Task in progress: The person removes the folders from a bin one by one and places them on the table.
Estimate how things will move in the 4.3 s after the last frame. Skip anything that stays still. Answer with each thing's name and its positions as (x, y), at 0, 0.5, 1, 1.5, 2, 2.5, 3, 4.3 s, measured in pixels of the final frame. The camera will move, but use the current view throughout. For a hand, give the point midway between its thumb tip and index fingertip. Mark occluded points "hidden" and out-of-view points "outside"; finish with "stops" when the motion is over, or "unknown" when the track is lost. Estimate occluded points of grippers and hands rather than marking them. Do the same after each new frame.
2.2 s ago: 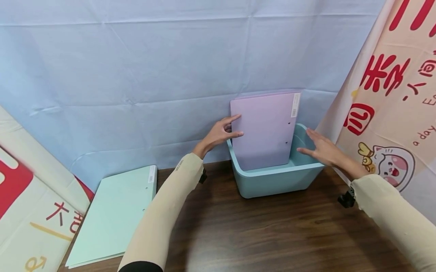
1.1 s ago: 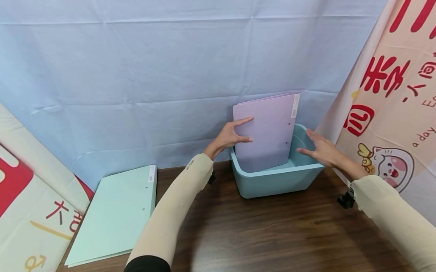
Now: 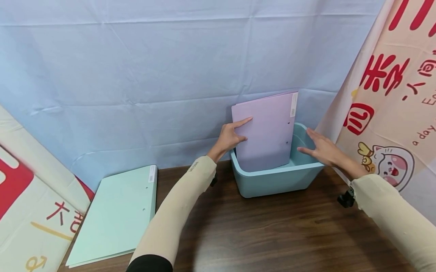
purple folder: (264, 134) (264, 133) (260, 130) (259, 125) (257, 121) (253, 118) (249, 114) (235, 103)
left hand: (254, 129) (253, 128) (249, 125) (246, 123) (242, 122) (237, 119) (230, 118) (209, 112)

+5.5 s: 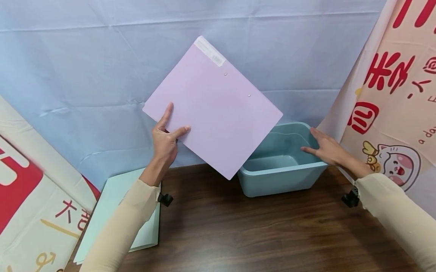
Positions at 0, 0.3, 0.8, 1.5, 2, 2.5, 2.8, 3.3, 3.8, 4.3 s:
purple folder: (213, 108) (205, 114) (195, 124) (176, 135) (170, 144) (172, 157) (176, 165) (185, 174) (193, 184) (198, 191)
left hand: (186, 116) (178, 120) (169, 128) (151, 137) (143, 142) (146, 150) (151, 155) (162, 158) (174, 164) (180, 168)

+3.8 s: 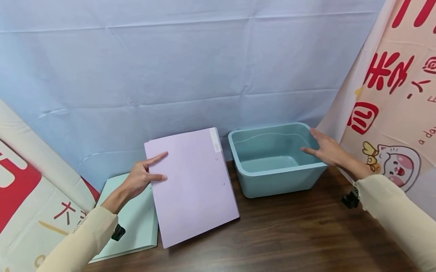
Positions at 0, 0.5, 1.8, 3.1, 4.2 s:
purple folder: (192, 185) (198, 193) (201, 196) (200, 200) (199, 201)
left hand: (173, 166) (179, 170) (184, 173) (184, 180) (183, 182)

